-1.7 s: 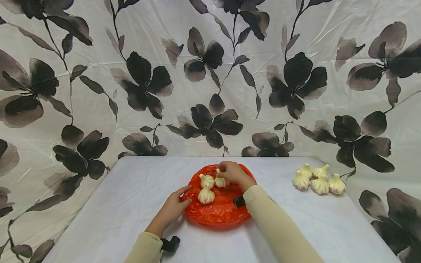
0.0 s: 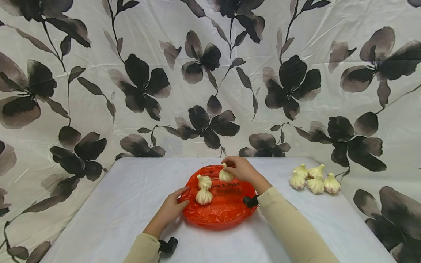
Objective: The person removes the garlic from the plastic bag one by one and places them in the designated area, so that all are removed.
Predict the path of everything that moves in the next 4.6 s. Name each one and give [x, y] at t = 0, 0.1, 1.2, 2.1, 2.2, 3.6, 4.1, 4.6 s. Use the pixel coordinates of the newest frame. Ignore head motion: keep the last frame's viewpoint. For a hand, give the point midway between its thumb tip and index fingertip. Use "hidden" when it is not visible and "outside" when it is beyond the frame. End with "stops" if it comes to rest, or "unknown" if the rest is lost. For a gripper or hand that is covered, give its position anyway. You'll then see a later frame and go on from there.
white garlic bulb: [226, 175] [227, 174] [249, 171] [272, 175] [274, 175] [311, 185] [323, 189] [333, 193]
right hand: [216, 166] [217, 166] [241, 160] [265, 164] [267, 164] [305, 174] [318, 178] [329, 181]

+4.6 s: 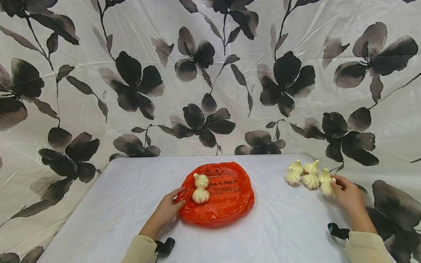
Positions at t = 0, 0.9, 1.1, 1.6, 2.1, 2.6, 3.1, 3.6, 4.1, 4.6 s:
right hand: [324, 177] [325, 181] [323, 181] [320, 180] [318, 179] [303, 171] [285, 165] [268, 161] [250, 160] [233, 162]

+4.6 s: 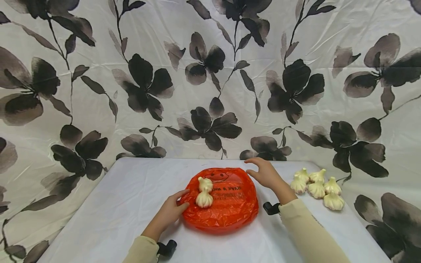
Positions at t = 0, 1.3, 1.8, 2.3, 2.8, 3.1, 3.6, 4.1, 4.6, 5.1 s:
white garlic bulb: [204, 199] [204, 199] [204, 199] [204, 199] [204, 200] [205, 200] [205, 201] [206, 198] [210, 189] [221, 178]
right hand: [239, 166] [209, 178] [203, 186] [198, 192] [197, 193] [198, 193] [198, 191] [197, 188] [203, 178] [214, 170]

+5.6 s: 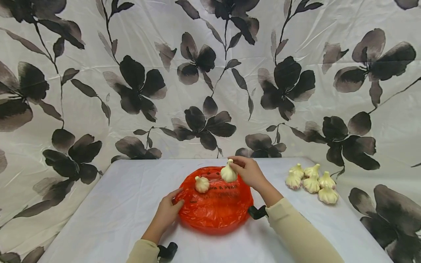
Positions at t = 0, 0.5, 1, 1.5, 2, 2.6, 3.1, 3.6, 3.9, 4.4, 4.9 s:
white garlic bulb: [229, 172] [240, 170] [253, 171] [267, 172] [283, 177] [297, 183] [303, 188] [307, 191] stops
right hand: [222, 161] [234, 159] [246, 160] [261, 161] [276, 165] [291, 170] [297, 176] [300, 181] [301, 182] [299, 182] [297, 178]

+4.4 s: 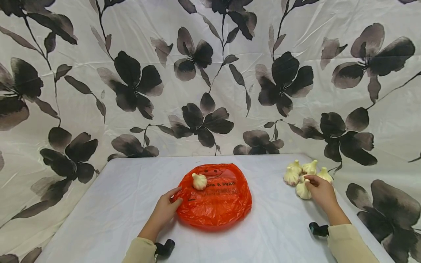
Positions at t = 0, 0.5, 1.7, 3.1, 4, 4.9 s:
right hand: [297, 179] [295, 175] [253, 162] [214, 160] [199, 165] [188, 175]

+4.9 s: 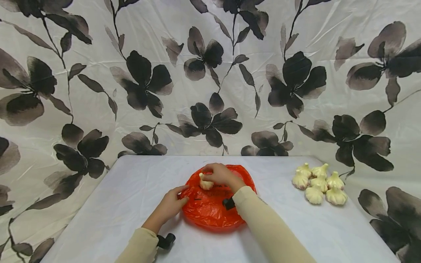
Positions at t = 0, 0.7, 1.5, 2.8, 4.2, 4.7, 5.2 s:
white garlic bulb: [207, 183] [206, 183] [213, 179] [232, 164] [265, 160] [275, 162] [281, 162]
right hand: [195, 174] [196, 177] [203, 169] [224, 155] [257, 151] [267, 153] [274, 152]

